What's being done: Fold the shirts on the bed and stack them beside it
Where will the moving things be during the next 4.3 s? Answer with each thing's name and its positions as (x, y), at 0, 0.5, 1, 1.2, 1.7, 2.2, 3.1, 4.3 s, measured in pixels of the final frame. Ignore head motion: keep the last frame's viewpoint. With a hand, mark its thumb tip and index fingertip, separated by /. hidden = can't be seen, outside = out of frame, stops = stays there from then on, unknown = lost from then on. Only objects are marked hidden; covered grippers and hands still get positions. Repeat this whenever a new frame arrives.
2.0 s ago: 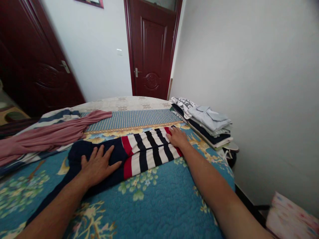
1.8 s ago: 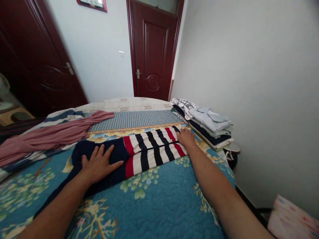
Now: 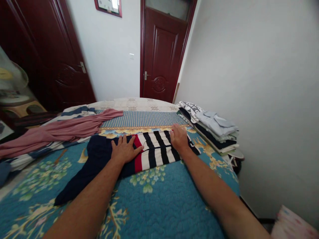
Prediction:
left hand: (143, 146)/(134, 136) (143, 145)/(134, 135) (142, 145)/(134, 135) (143, 146)/(134, 136) (135, 142)/(126, 135) (108, 140)/(99, 136) (113, 157)/(105, 148) (131, 162)/(130, 149)
right hand: (170, 132)/(170, 126) (155, 151)/(156, 141) (187, 141)/(188, 135) (189, 140)/(189, 133) (167, 143)/(167, 136) (167, 142)/(168, 136) (168, 143)/(169, 137) (154, 156)/(157, 144)

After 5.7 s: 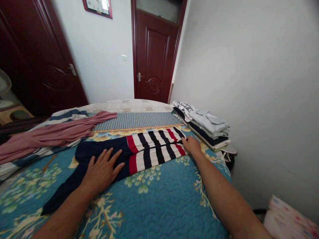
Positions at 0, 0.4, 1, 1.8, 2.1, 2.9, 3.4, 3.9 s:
navy shirt with red and white stripes: (129, 155) (126, 157) (123, 158) (119, 158) (118, 159) (114, 160) stops
left hand: (121, 164)/(121, 151) (123, 164)/(121, 152) (122, 164)/(121, 152) (121, 164)/(120, 152) (121, 164)/(121, 152) (141, 159)/(141, 146) (140, 166)/(140, 152) (141, 166)/(141, 152)

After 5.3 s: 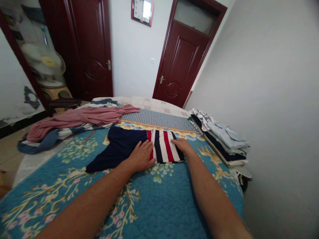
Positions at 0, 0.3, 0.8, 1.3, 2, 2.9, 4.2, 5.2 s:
navy shirt with red and white stripes: (140, 146) (141, 146) (152, 148) (162, 147) (149, 147) (153, 145) stops
left hand: (156, 160)/(155, 146) (154, 157)/(154, 143) (133, 134)/(133, 131) (133, 137)/(133, 134) (133, 137)/(134, 135) (158, 158)/(157, 146) (154, 157)/(155, 146) (160, 134)/(155, 129)

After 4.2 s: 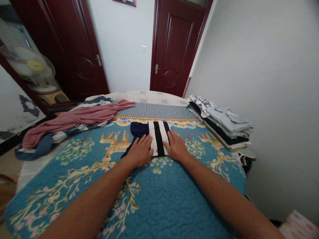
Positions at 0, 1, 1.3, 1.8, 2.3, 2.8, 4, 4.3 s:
navy shirt with red and white stripes: (151, 139) (151, 139) (151, 139) (151, 139) (151, 140) (144, 138) (133, 141) (133, 141)
left hand: (152, 150)/(153, 138) (157, 126)/(152, 121) (157, 127)/(153, 119) (147, 154)/(155, 152) (126, 137)/(128, 138) (125, 135)/(128, 135) (131, 140)/(132, 133) (130, 141)/(130, 132)
right hand: (165, 141)/(167, 132) (162, 145)/(168, 133) (162, 145)/(168, 133) (165, 144)/(169, 133) (167, 135)/(168, 136) (149, 125)/(154, 123) (137, 138)/(140, 129) (134, 133)/(138, 126)

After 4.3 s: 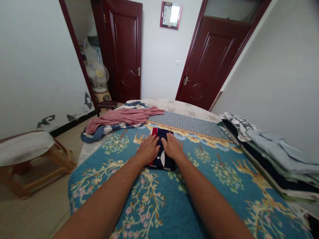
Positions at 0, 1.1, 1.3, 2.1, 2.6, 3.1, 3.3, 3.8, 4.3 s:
navy shirt with red and white stripes: (161, 148) (161, 148) (161, 148) (161, 148) (161, 146) (170, 146) (171, 146) (163, 144) (164, 143)
left hand: (159, 146)/(159, 138) (158, 144)/(156, 137) (158, 144)/(157, 137) (154, 151)/(154, 142) (161, 141)/(155, 137) unknown
right hand: (163, 140)/(167, 133) (162, 151)/(168, 140) (161, 158)/(168, 144) (172, 152)/(176, 142) (172, 146)/(174, 140) (179, 144)/(175, 137) (173, 151)/(172, 137) (183, 144)/(181, 138) (178, 152)/(174, 146)

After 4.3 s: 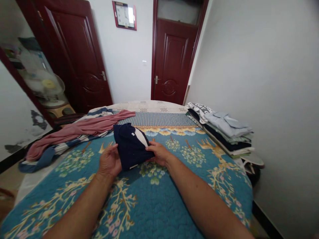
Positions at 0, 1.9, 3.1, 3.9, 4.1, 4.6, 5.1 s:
navy shirt with red and white stripes: (132, 146) (197, 115) (220, 118) stops
left hand: (121, 144)/(127, 135) (128, 146)/(130, 142) (129, 146)/(130, 143) (106, 142)/(105, 139) (94, 143)/(90, 140) (96, 141)/(92, 139) unknown
right hand: (145, 150)/(143, 145) (207, 110)/(208, 108) (230, 118)/(234, 113) (217, 126)/(224, 117) unknown

